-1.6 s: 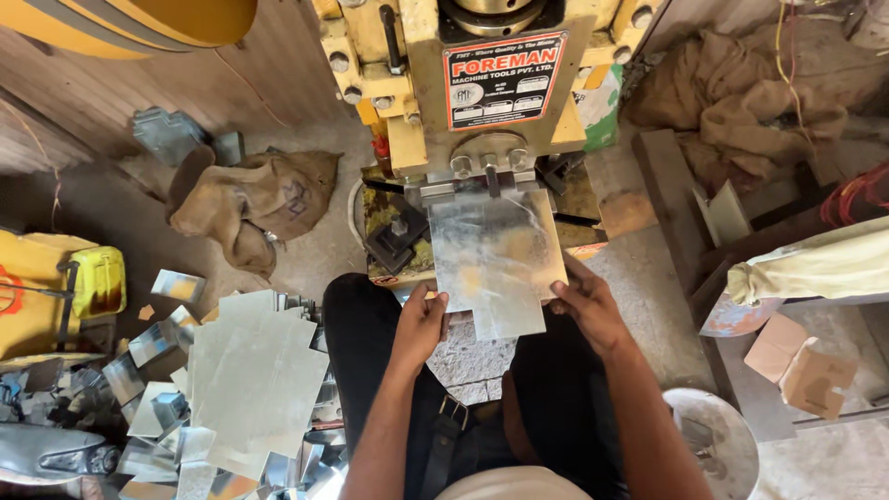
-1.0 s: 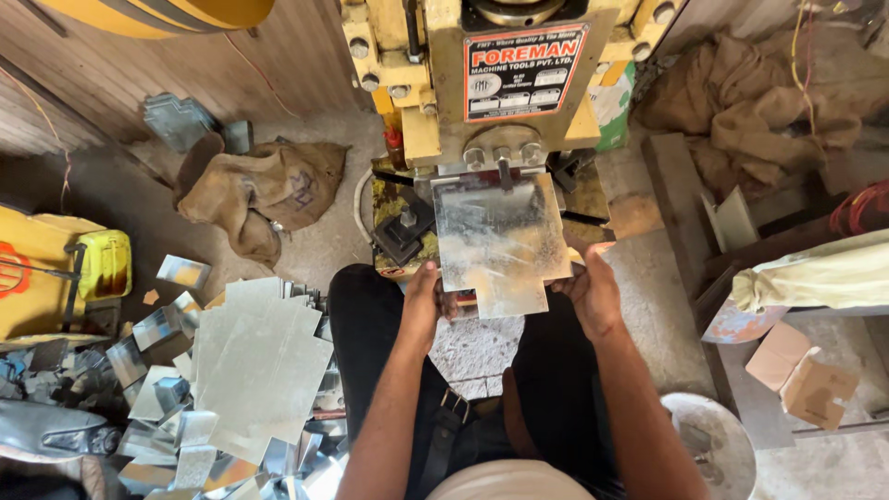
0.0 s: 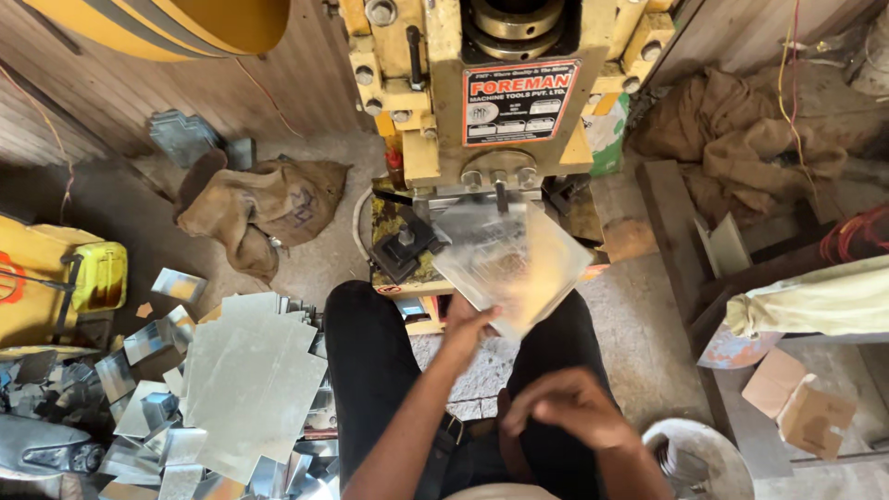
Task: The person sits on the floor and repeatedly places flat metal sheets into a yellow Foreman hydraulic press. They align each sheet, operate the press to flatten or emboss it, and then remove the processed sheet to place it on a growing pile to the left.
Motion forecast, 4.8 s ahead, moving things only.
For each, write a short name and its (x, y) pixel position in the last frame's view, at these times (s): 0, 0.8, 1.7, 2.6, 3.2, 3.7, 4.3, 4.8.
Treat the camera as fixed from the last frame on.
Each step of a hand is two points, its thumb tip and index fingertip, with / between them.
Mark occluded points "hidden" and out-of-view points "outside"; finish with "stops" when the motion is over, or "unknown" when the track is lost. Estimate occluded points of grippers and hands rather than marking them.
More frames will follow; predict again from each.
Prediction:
notched shiny metal sheet: (513, 267) (494, 258) (534, 253) (498, 234) (504, 255) (500, 235) (497, 220) (501, 211)
left hand: (498, 307)/(483, 277) (436, 294)/(450, 294) (462, 296)/(484, 286) (487, 309)/(491, 304) (480, 284)/(495, 303) (467, 294)/(447, 261) (450, 261)/(438, 238) (459, 250)/(429, 238)
right hand: (539, 394)/(524, 397) (569, 284)/(558, 268) (567, 270)/(560, 251) (518, 283)/(511, 276) (589, 264)/(549, 257) (525, 280)/(562, 243) (532, 254)/(551, 232) (530, 243)/(558, 221)

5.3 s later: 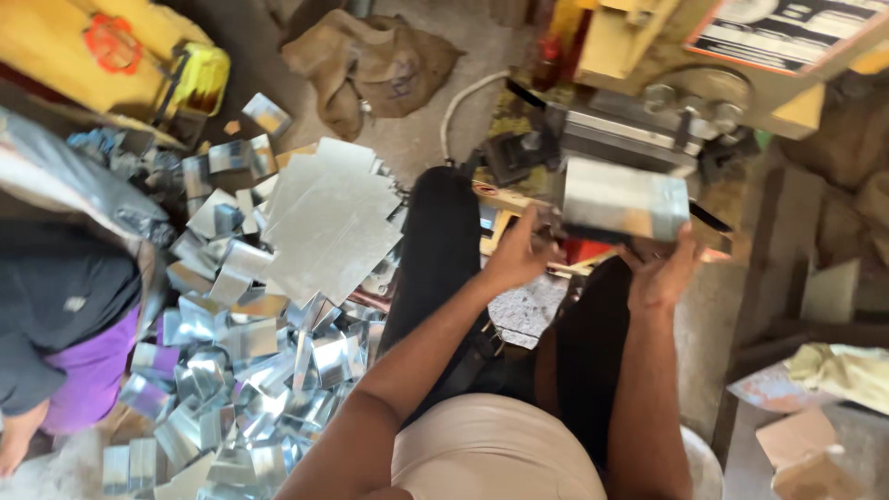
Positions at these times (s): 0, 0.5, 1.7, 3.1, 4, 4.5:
notched shiny metal sheet: (624, 203) (305, 258) hidden hidden hidden hidden
notched shiny metal sheet: (331, 222) (331, 222) (510, 217) (634, 185) (612, 196) (620, 201)
left hand: (552, 248)/(543, 205) (464, 247)/(470, 232) (452, 203)/(449, 196) (519, 184)/(548, 209) (548, 206)/(552, 212) (546, 208)/(558, 222)
right hand: (689, 228)/(687, 222) (484, 268)/(471, 260) (590, 297)/(583, 254) (738, 227)/(687, 217) (655, 258)/(673, 234) (677, 254)/(674, 237)

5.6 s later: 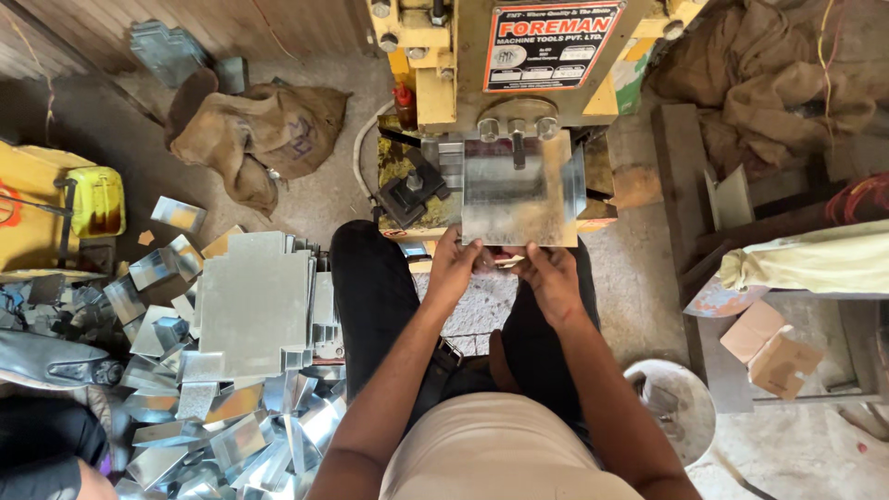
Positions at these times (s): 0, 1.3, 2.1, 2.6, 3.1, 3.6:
notched shiny metal sheet: (520, 192) (507, 173) (506, 167) (505, 162) (509, 162) (468, 229)
left hand: (480, 239)/(480, 231) (509, 198)/(514, 220) (460, 205)/(443, 177) (460, 203)/(438, 176) (473, 208)/(441, 163) (446, 295)/(448, 287)
right hand: (531, 241)/(514, 244) (584, 220)/(543, 223) (535, 201)/(563, 160) (540, 199)/(564, 166) (547, 188)/(556, 164) (526, 241)/(533, 220)

